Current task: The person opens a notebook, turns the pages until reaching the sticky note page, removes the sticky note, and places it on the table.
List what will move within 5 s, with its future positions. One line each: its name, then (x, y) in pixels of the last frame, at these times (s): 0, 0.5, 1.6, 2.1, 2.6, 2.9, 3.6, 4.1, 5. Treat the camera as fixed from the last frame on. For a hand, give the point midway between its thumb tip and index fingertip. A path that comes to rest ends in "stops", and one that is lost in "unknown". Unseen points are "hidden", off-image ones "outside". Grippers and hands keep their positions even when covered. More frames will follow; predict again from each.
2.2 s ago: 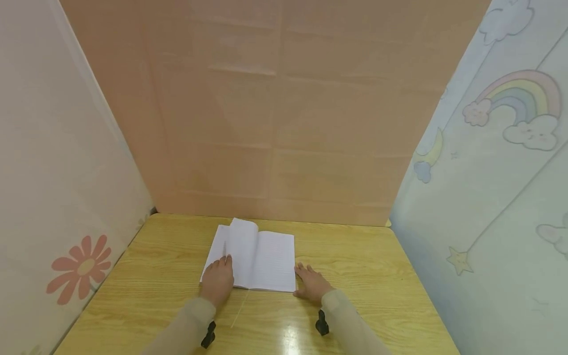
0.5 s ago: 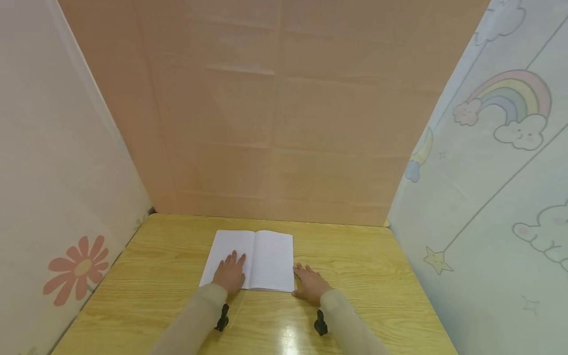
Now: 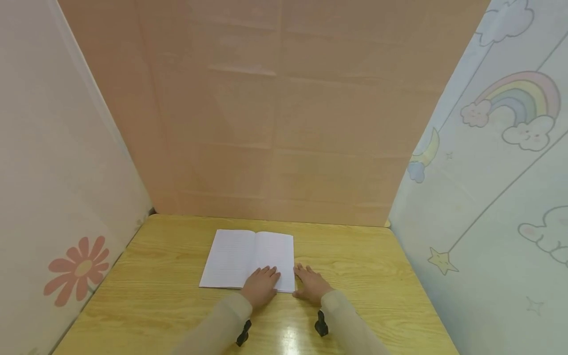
left hand: (282, 286) (282, 289) (285, 277) (281, 279) (261, 254) (246, 255) (246, 265) (245, 274) (242, 276)

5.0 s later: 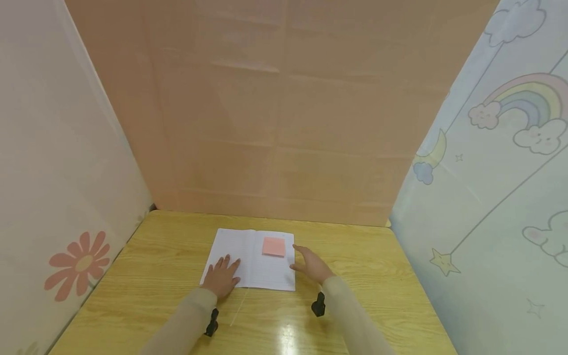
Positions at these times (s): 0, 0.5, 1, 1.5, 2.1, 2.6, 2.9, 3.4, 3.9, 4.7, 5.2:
pink sticky note: (273, 247) (273, 247) (273, 247) (274, 246) (274, 246) (275, 243) (275, 241) (277, 240) (279, 238) (288, 233) (303, 232)
right hand: (296, 259) (289, 250) (286, 256) (285, 257) (285, 255) (285, 253) (286, 251) (289, 248) (292, 246) (300, 242) (317, 239)

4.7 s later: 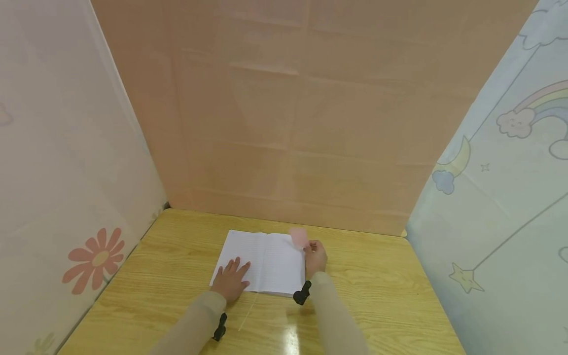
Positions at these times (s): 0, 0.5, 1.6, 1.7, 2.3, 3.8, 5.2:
pink sticky note: (299, 238) (315, 237) (325, 259) (325, 261) (324, 266) (324, 270) (326, 271)
right hand: (311, 247) (329, 245) (340, 263) (339, 265) (336, 275) (330, 267) (307, 291)

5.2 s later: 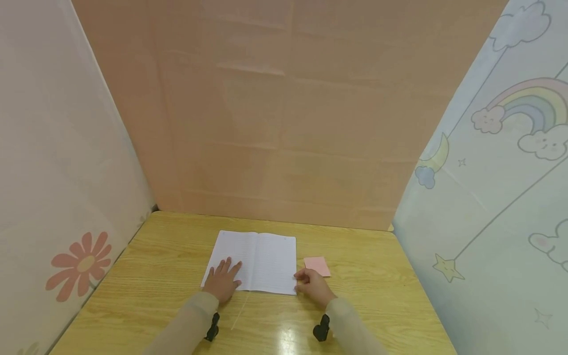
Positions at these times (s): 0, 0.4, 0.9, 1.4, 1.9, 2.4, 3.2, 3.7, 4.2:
white-paged notebook: (252, 262) (252, 262) (252, 262) (252, 262) (252, 262) (253, 262) (252, 260) (257, 258) (274, 261)
left hand: (243, 276) (243, 277) (243, 276) (239, 275) (215, 264) (212, 260) (212, 250) (224, 241) (268, 260)

